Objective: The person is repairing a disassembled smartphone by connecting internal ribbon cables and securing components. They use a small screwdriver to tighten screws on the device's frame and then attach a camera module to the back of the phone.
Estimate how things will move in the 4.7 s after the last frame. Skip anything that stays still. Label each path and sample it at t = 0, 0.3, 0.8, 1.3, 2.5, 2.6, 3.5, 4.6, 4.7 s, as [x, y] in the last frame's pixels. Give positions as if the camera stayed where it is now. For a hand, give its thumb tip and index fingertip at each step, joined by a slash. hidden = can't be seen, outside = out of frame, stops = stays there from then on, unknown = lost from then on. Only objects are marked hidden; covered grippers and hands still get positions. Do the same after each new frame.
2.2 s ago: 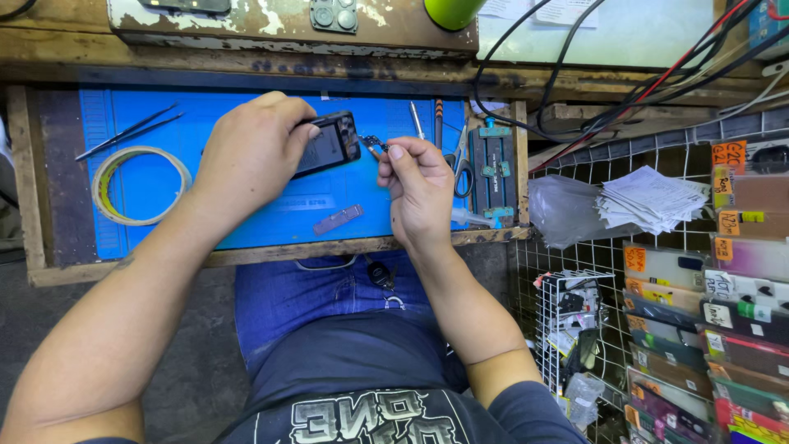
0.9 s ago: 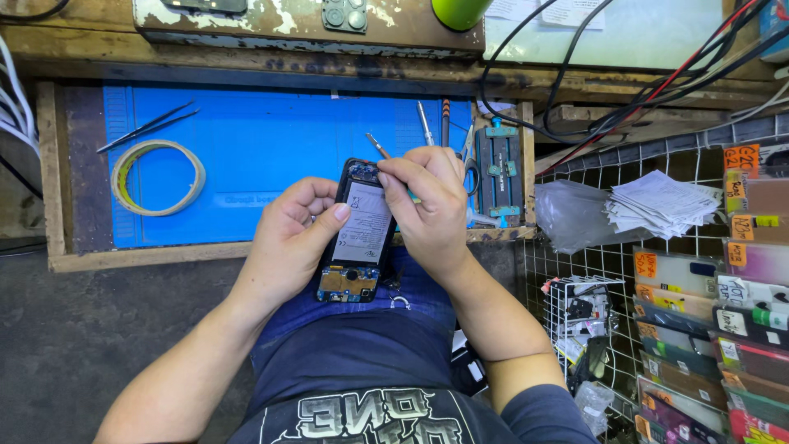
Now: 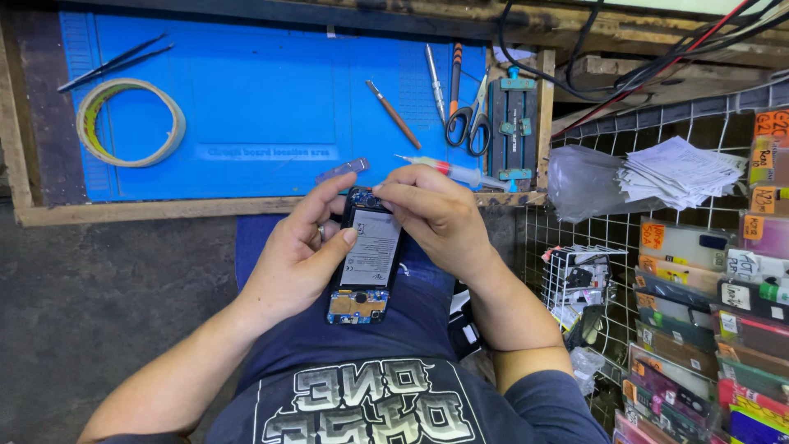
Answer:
opened black smartphone: [367, 255] [368, 269] [369, 285] [375, 295] [372, 286] [371, 285] [367, 290] stops
small circuit board: [370, 199] [369, 219] [373, 237] [383, 263] [372, 245] stops
left hand: [355, 235]/[358, 181] [358, 227]/[358, 209] [359, 235]/[361, 231] [362, 275]/[359, 260] [357, 264]/[349, 252] [356, 265]/[350, 251] [348, 252]/[348, 237] [360, 252]/[349, 244] [361, 253]/[348, 245]
right hand: [389, 205]/[379, 192] [388, 233]/[376, 214] [386, 240]/[384, 229] [394, 271]/[386, 238] [388, 249]/[379, 232] [388, 249]/[379, 232] [370, 260]/[370, 230] [365, 252]/[371, 235] [364, 254]/[371, 237]

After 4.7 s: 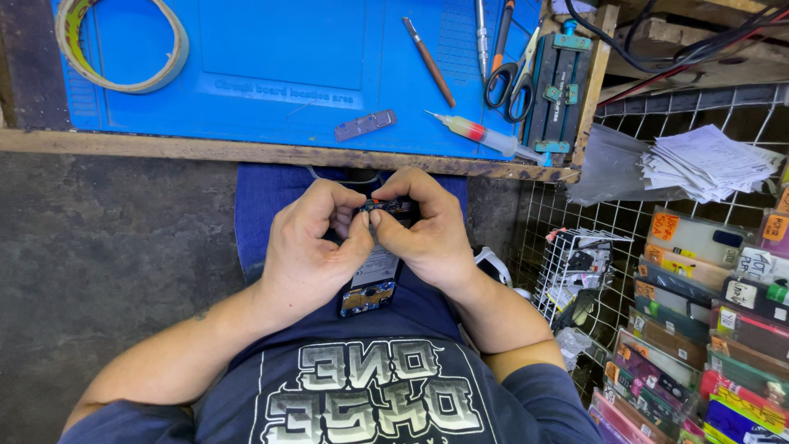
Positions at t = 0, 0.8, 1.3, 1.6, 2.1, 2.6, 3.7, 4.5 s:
opened black smartphone: [374, 263] [375, 265] [377, 261] [377, 252] [377, 254] [376, 258] [379, 249] [381, 245]
left hand: [371, 217]/[358, 207] [365, 224]/[358, 207] [366, 221]/[358, 204] [368, 206]/[356, 198] [368, 210]/[368, 197] [365, 217]/[365, 203] [372, 206]/[364, 180] [367, 212]/[359, 201]
right hand: [373, 218]/[382, 201] [375, 222]/[381, 204] [379, 217]/[381, 200] [391, 202]/[382, 190] [395, 205]/[385, 190] [389, 213]/[387, 200] [386, 201]/[384, 188] [389, 200]/[385, 188]

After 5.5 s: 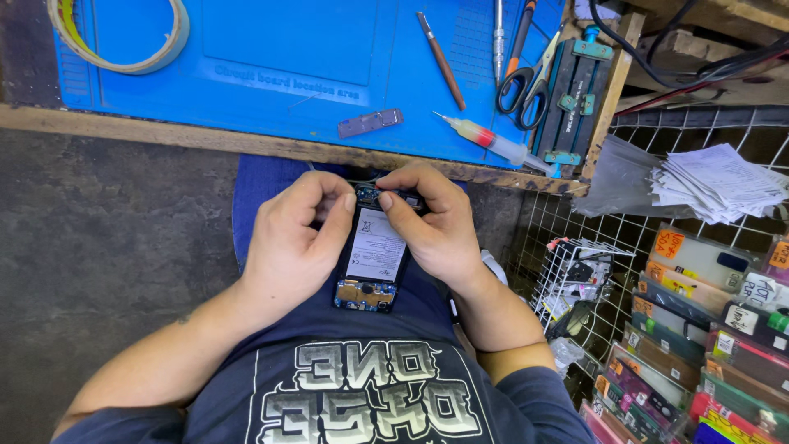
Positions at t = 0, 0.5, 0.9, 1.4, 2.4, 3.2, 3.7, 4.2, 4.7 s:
small circuit board: [375, 196] [392, 193] [393, 189] [381, 185] [394, 185] [370, 184] [393, 182] [404, 195] [406, 195]
black tweezers: hidden hidden hidden hidden hidden hidden [468, 218] [446, 232] [441, 236]
brown-handled craft knife: [441, 62] [441, 62] [440, 51] [479, 54] stops
left hand: [350, 201]/[348, 197] [376, 221]/[367, 183] [376, 217]/[363, 180] [362, 214]/[351, 174] [376, 212]/[364, 175] [356, 217]/[336, 179] [376, 211]/[379, 164] [384, 228]/[390, 174] [387, 228]/[393, 173]
right hand: [386, 198]/[385, 185] [418, 188]/[418, 175] [441, 65]/[444, 40] [500, 50]/[508, 29] [543, 104]/[538, 81] unknown

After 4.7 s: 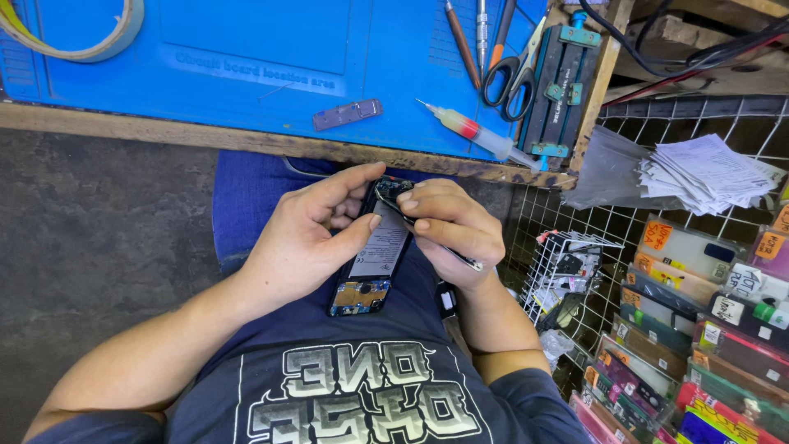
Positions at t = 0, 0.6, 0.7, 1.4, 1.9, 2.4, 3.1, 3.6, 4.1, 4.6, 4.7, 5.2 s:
small circuit board: [392, 190] [392, 191] [391, 190] [390, 191] [390, 191] [386, 189] [379, 192] [369, 199] stops
black tweezers: [428, 232] [414, 241] [412, 242] [399, 241] [402, 240] [438, 231] [416, 218] [407, 225] stops
left hand: [373, 225]/[378, 168] [370, 225]/[379, 167] [369, 225]/[377, 169] [365, 198]/[377, 175] [364, 195]/[377, 176] [366, 191]/[377, 173] [367, 196]/[379, 183] [354, 201]/[363, 195] [355, 205]/[359, 195] stops
right hand: [409, 231]/[417, 222] [398, 234]/[410, 236] [397, 233]/[408, 237] [389, 238]/[394, 242] [396, 231]/[401, 235] [414, 222]/[432, 222] [390, 203]/[391, 188] [383, 210]/[380, 195] unknown

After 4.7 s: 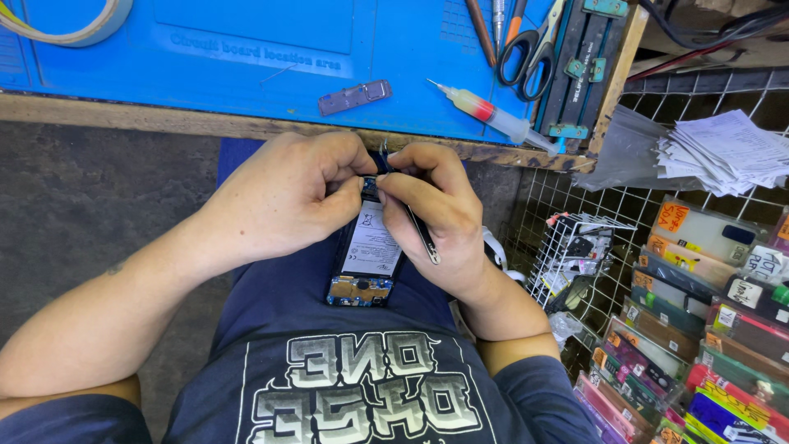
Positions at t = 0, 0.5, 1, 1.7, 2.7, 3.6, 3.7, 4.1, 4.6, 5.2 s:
opened black smartphone: [371, 241] [370, 239] [371, 247] [370, 257] [372, 254] [358, 233] [345, 225] [321, 227] [329, 232] [337, 237]
small circuit board: [372, 186] [372, 184] [375, 189] [374, 198] [392, 211] [369, 176] [347, 164] [320, 166] [332, 173] hidden
black tweezers: [412, 212] [412, 210] [421, 206] [423, 206] [462, 205] [477, 188] [523, 174] [453, 32] [457, 44] [457, 44]
small purple and black phone cover plate: [355, 96] [355, 96] [355, 96] [355, 96] [355, 96] [355, 96] [355, 96] [355, 96] [354, 93] [318, 191]
left hand: [356, 189]/[362, 178] [361, 186]/[360, 179] [367, 202]/[365, 191] [372, 211]/[363, 200] [365, 217]/[352, 207] [340, 179]/[344, 163] [319, 166]/[324, 150] [293, 169]/[293, 154] [306, 180]/[308, 162] [313, 188]/[315, 171]
right hand: [385, 196]/[382, 180] [385, 193]/[382, 179] [381, 203]/[390, 185] [378, 212]/[391, 200] [427, 198]/[417, 180] [454, 181]/[462, 155] [492, 161]/[506, 140] [451, 57]/[465, 20] [388, 109]/[382, 86] [359, 200]/[358, 186]

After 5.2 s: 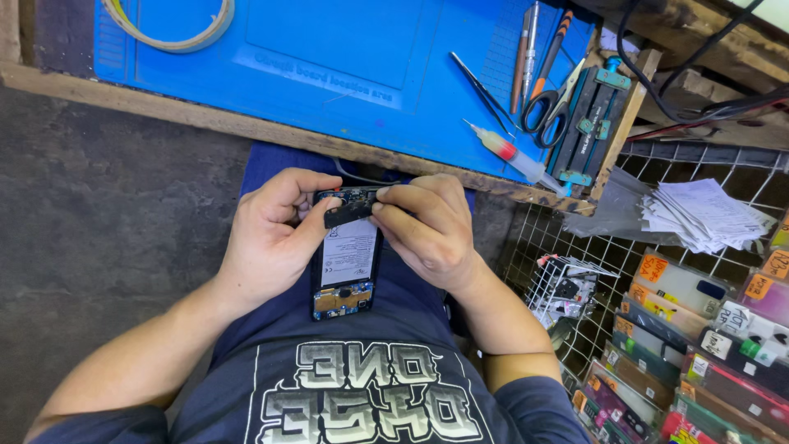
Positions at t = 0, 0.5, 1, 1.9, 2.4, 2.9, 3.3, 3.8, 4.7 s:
left hand: [333, 203]/[336, 188] [337, 212]/[340, 187] [329, 218]/[342, 184] [321, 222]/[331, 195] [320, 229]/[326, 205] [315, 231]/[316, 208] [312, 231]/[313, 210] [312, 234]/[310, 213] [317, 234]/[318, 213]

